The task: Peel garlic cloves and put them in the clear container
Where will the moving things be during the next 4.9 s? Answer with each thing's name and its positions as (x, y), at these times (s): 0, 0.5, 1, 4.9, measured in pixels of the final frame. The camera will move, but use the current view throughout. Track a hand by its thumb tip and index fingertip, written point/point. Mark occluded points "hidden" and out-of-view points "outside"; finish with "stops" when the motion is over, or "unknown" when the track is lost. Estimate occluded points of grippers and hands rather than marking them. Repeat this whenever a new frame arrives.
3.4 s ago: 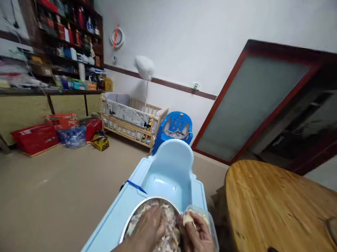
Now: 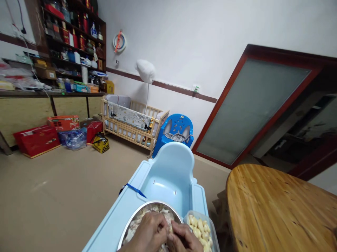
pale garlic clove: (171, 228) (172, 227) (180, 220) (174, 225)

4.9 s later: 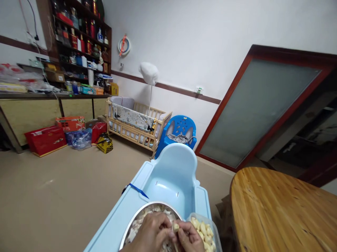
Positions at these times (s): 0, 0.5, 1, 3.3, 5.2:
pale garlic clove: (176, 227) (174, 230) hidden (182, 222) (184, 226)
left hand: (165, 229)/(170, 232) (164, 231)/(167, 235) (157, 230)/(170, 222) (167, 233)/(175, 232) (170, 225)/(173, 237)

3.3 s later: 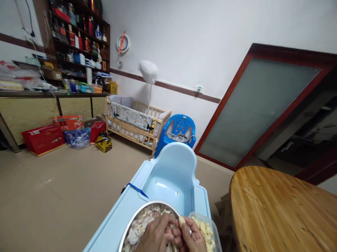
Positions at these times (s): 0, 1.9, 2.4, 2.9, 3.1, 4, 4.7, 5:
pale garlic clove: (182, 221) (184, 225) (199, 251) hidden hidden hidden hidden hidden
garlic piece with papery skin: hidden hidden (177, 244) (177, 244) hidden hidden (173, 240) (167, 235)
left hand: (167, 233)/(175, 232) (170, 225)/(173, 237) (158, 218)/(160, 230) (152, 216)/(153, 227) (153, 222)/(159, 229) (155, 241)/(156, 248) (162, 233)/(170, 227) (164, 244)/(171, 222)
right hand: (181, 222)/(179, 219) (183, 227)/(180, 225) (209, 231)/(205, 226) (186, 236)/(182, 234) (178, 239)/(172, 239) (185, 249)/(174, 238) (177, 239)/(176, 229) (171, 234)/(168, 223)

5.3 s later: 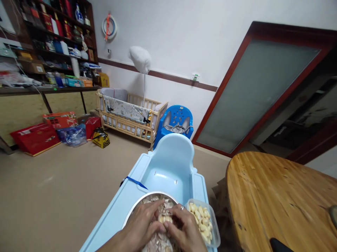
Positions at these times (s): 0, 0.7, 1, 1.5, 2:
garlic piece with papery skin: (165, 219) (168, 221) (169, 224) (171, 225) (175, 219)
left hand: (156, 225)/(166, 202) (157, 219)/(170, 213) (160, 223)/(172, 215) (163, 225)/(169, 221) (170, 220)/(172, 218)
right hand: (166, 221)/(163, 213) (165, 228)/(166, 215) (163, 231)/(163, 221) (165, 235)/(170, 223) (173, 221)/(177, 218)

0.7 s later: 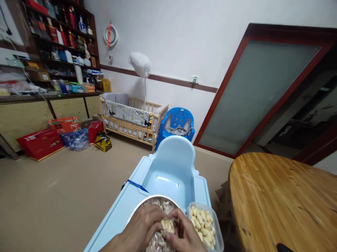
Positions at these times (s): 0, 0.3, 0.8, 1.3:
garlic piece with papery skin: (168, 225) (169, 229) (172, 229) (175, 223)
left hand: (157, 223)/(171, 217) (160, 227)/(172, 219) (164, 229)/(170, 225) (171, 225)/(172, 222)
right hand: (166, 233)/(167, 220) (164, 235)/(164, 225) (166, 240)/(171, 228) (173, 225)/(177, 223)

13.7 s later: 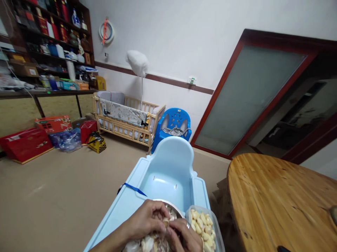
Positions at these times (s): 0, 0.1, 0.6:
left hand: (169, 233)/(169, 220) (170, 238)/(168, 222) (169, 236)/(167, 227)
right hand: (171, 228)/(167, 228) (171, 228)/(166, 228) (169, 228)/(169, 236)

